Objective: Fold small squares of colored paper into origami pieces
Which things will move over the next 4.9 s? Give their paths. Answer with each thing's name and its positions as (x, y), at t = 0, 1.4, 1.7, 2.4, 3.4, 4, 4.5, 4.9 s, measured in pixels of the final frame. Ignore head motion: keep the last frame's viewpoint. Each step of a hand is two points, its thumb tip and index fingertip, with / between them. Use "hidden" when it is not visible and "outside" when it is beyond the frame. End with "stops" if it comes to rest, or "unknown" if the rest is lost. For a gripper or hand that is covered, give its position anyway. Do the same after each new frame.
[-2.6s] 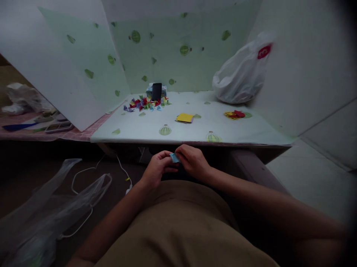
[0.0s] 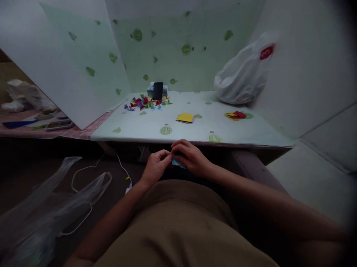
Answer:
small light blue origami paper: (177, 162) (171, 155) (171, 154) (171, 152) (175, 163) (176, 169) (175, 171) (174, 165)
left hand: (174, 156)/(175, 159) (168, 152)/(170, 155) (166, 152)/(167, 155) (173, 154)/(174, 153) (175, 160)/(172, 161) (175, 164)/(173, 166) (174, 162)/(173, 166) (172, 158)/(169, 162)
right hand: (175, 156)/(174, 157) (175, 158)/(175, 163) (176, 158)/(175, 163) (175, 159)/(175, 163) (174, 159)/(175, 160) (173, 165)/(176, 167) (175, 167)/(177, 168) (175, 160)/(175, 162)

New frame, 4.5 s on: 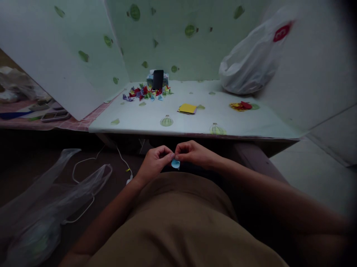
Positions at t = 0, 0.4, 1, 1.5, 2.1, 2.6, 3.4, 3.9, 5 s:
small light blue origami paper: (176, 163) (175, 158) (173, 147) (172, 149) (173, 150) (173, 151) (174, 153) (173, 154) (173, 156)
left hand: (175, 155)/(173, 159) (172, 151)/(169, 155) (171, 149)/(167, 152) (174, 153)/(167, 148) (175, 155)/(168, 151) (176, 156)/(169, 154) (176, 157)/(170, 154) (170, 149)/(172, 151) (173, 151)/(173, 154)
right hand: (176, 159)/(178, 160) (176, 153)/(176, 155) (173, 151)/(178, 153) (174, 150)/(178, 152) (173, 149)/(176, 149) (173, 150)/(178, 150) (174, 151)/(180, 151) (173, 151)/(180, 152) (173, 151)/(177, 153)

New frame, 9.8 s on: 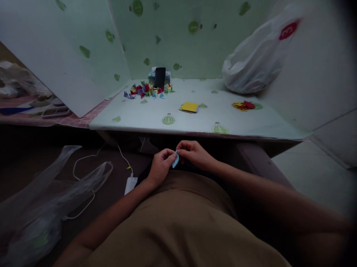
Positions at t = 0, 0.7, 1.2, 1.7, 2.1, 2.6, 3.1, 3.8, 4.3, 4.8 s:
small light blue origami paper: (176, 160) (175, 160) (174, 160) (175, 161) (175, 158) (173, 154) (175, 154) (173, 153) (173, 155) (174, 156)
left hand: (177, 154)/(177, 158) (176, 152)/(176, 153) (175, 151)/(175, 153) (177, 153)/(177, 155) (176, 152)/(175, 156) (173, 150)/(174, 152) (174, 150)/(174, 151) (172, 150)/(173, 152) stops

